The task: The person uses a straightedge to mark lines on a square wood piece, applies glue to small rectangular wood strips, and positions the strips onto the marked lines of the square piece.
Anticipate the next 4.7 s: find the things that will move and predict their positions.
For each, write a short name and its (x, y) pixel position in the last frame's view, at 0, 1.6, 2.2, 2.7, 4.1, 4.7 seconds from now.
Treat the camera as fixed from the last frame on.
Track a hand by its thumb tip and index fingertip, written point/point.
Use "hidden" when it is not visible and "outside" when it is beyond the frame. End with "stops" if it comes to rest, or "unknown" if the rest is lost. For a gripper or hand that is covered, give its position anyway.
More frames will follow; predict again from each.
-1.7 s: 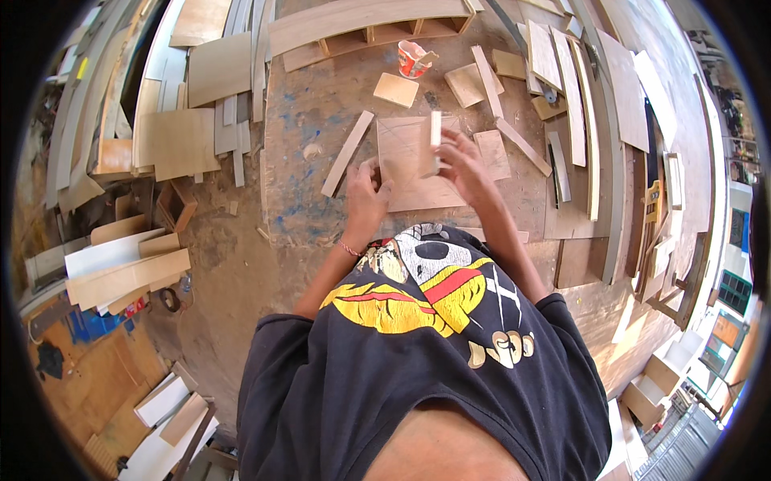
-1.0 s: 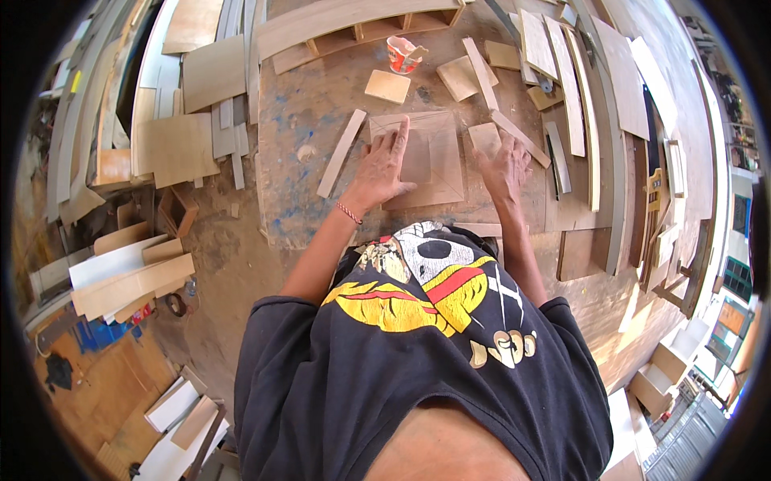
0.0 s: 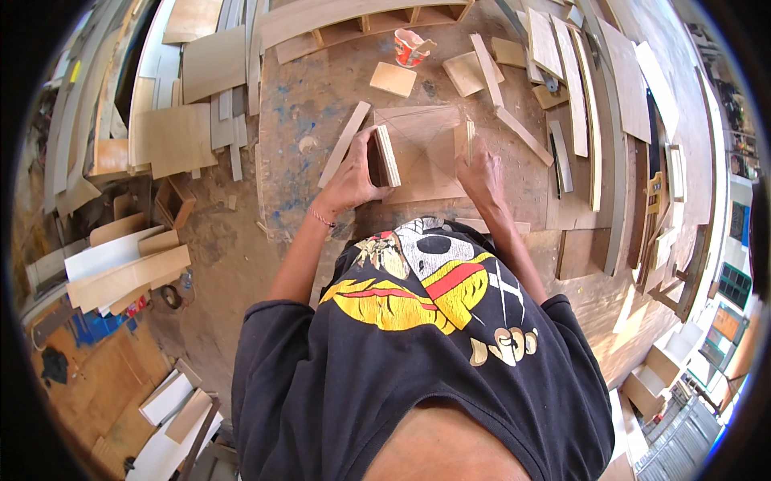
small rectangular plywood block: (384, 156) (406, 155) (389, 158) (381, 159) (385, 155) (397, 192)
small rectangular plywood block: (465, 142) (414, 152) (416, 146) (476, 137) (465, 138) (412, 110)
left hand: (394, 188)/(376, 125) (408, 183)/(394, 122) (391, 190)/(376, 121) (398, 189)/(356, 121) (397, 188)/(372, 117) (430, 213)/(358, 171)
right hand: (461, 157)/(473, 143) (413, 190)/(421, 116) (418, 176)/(430, 121) (482, 157)/(495, 138) (468, 163)/(477, 155) (439, 108)/(435, 95)

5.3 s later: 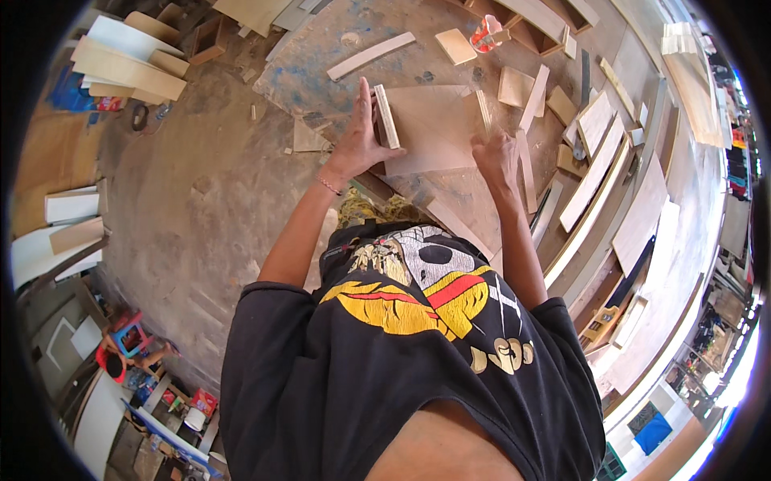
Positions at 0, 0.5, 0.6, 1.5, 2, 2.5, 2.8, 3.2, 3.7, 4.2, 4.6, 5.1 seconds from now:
small rectangular plywood block: (385, 117) (380, 132) stops
small rectangular plywood block: (479, 115) (473, 117) (472, 115) (472, 115) (474, 116) (468, 119) (459, 127) (483, 135) (493, 145) (492, 150) (490, 149) (493, 142)
white rectangular sanding block: hidden hidden hidden hidden hidden hidden hidden hidden hidden hidden (603, 107) (588, 127)
short wide plywood offcut: (595, 121) (595, 121) (595, 121) (595, 121) (595, 121) (595, 121) (595, 121) (606, 116) (612, 122) (624, 137) stops
long narrow plywood plank: (594, 174) (594, 174) (594, 174) (594, 174) (594, 174) (594, 174) (594, 174) (594, 174) (614, 174) (635, 183) (641, 198) (641, 198)
left hand: (408, 154)/(358, 80) (390, 167)/(362, 91) (390, 166)/(364, 89) (400, 172)/(365, 93) (405, 157)/(350, 98) (469, 123)/(444, 110) (454, 120)/(450, 125) (472, 121)/(481, 130) (491, 132)/(493, 148) (489, 137)/(493, 152) (486, 135)/(488, 149) (490, 128)/(497, 148)
right hand: (478, 135)/(486, 135) (469, 136)/(478, 140) (469, 135)/(478, 140) (470, 135)/(483, 130) (465, 136)/(478, 128) (460, 145)/(474, 126) (457, 159)/(473, 134) (555, 114)/(595, 113) (561, 122)/(596, 116) (554, 128)/(578, 116) (581, 129)/(593, 125) (580, 177)/(587, 171)

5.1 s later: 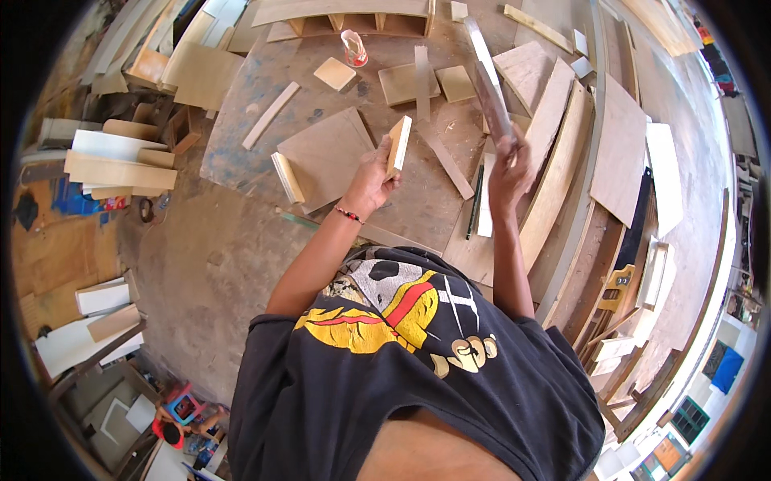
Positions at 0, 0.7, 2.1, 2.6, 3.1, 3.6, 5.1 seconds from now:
small rectangular plywood block: (396, 147) (389, 150) (360, 145) (370, 156) (362, 155) (384, 164) (342, 148)
white rectangular sanding block: (488, 84) (459, 117) (405, 168) (402, 157) (421, 185) (414, 168) (418, 182)
left hand: (386, 136)/(406, 150) (379, 137)/(388, 146) (343, 137)/(350, 148) (350, 142)/(357, 151) (345, 144)/(353, 157) (365, 149)/(371, 159) (324, 141)/(341, 151)
right hand: (503, 139)/(512, 130) (450, 148)/(471, 124) (414, 210)/(415, 171) (401, 203)/(405, 165) (428, 223)/(429, 186) (415, 210)/(417, 172) (426, 226)/(424, 185)

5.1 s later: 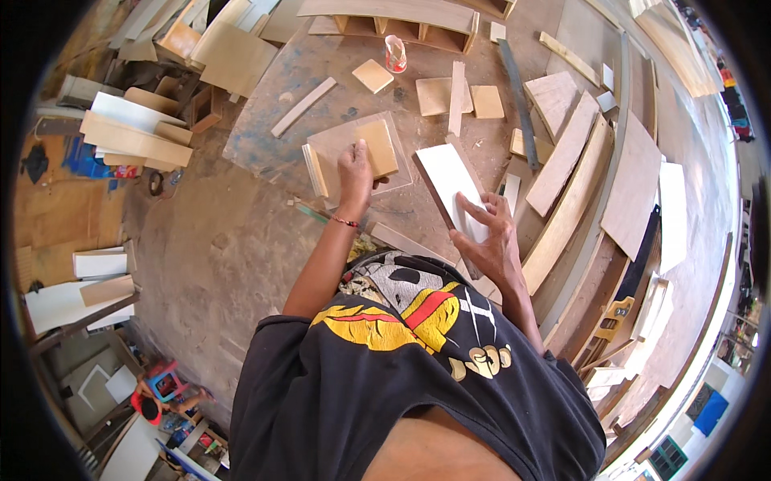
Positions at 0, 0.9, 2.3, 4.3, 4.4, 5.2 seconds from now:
small rectangular plywood block: (377, 149) (402, 179) (401, 168) (388, 77) (388, 77) (385, 125)
white rectangular sanding block: (453, 195) (430, 184) (499, 160) stops
left hand: (361, 139)/(375, 152) (403, 159)/(418, 166) (396, 161)/(426, 170) (378, 74)/(392, 69) (378, 74)/(393, 69) (372, 118)/(388, 129)
right hand: (453, 238)/(455, 198) (433, 224)/(438, 187) (433, 163)/(442, 148) (416, 84)/(412, 77) (417, 83)/(414, 76) (452, 98)/(444, 107)

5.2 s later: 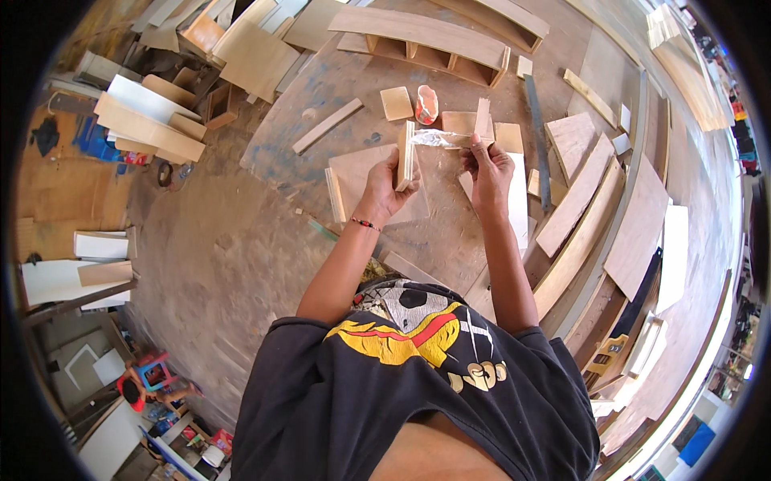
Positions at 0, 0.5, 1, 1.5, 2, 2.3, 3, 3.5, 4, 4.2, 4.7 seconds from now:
small rectangular plywood block: (406, 155) (402, 170) (402, 168) (407, 172) (398, 167) (404, 173) (409, 174) (396, 167) (398, 167) (403, 171) (405, 174)
wooden glue spreader stick: (443, 139) (439, 142) (440, 159) (442, 142) (420, 189) (432, 163) (424, 172) (433, 173) (414, 205) (441, 167) (427, 180)
left hand: (394, 146)/(409, 160) (393, 159)/(405, 171) (400, 167)/(409, 172) (407, 175)/(416, 177) (392, 169)/(404, 171) (397, 166)/(408, 175) (405, 174)/(409, 180) (393, 166)/(401, 172) (390, 164)/(404, 169) (398, 167)/(410, 175) (396, 165)/(409, 178)
right hand: (476, 137)/(467, 144) (466, 149)/(461, 149) (467, 175)/(467, 167) (465, 163)/(466, 152) (446, 212)/(444, 199) (458, 186)/(457, 177) (452, 187)/(445, 175) (463, 192)/(455, 176) (451, 209)/(439, 204) (469, 185)/(463, 174) (462, 197)/(451, 184)

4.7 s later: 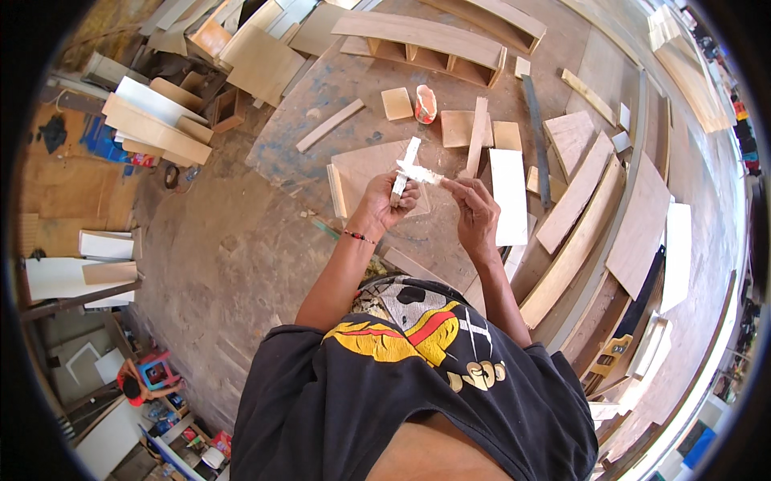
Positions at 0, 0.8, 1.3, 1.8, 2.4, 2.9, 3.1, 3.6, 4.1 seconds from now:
small rectangular plywood block: (405, 171) (412, 173) (407, 170) (408, 172) (399, 167) (385, 167) (387, 170) (403, 171) (411, 165)
wooden glue spreader stick: (425, 174) (444, 146) (418, 206) (420, 181) (447, 160) (439, 95) (433, 95) stops
left hand: (397, 162)/(409, 175) (400, 159)/(413, 166) (394, 159)/(406, 166) (407, 171)/(418, 176) (386, 162)/(397, 168) (380, 164)/(379, 168) (383, 169)/(378, 171) (406, 175)/(393, 172) (418, 172)/(405, 171)
right hand: (460, 191)/(449, 178) (476, 162)/(465, 153) (450, 202)/(439, 198) (443, 194)/(434, 185) (464, 176)/(455, 167) (450, 102)/(452, 102) (433, 99)/(447, 94) (447, 162)/(448, 150) (420, 208)/(424, 187)

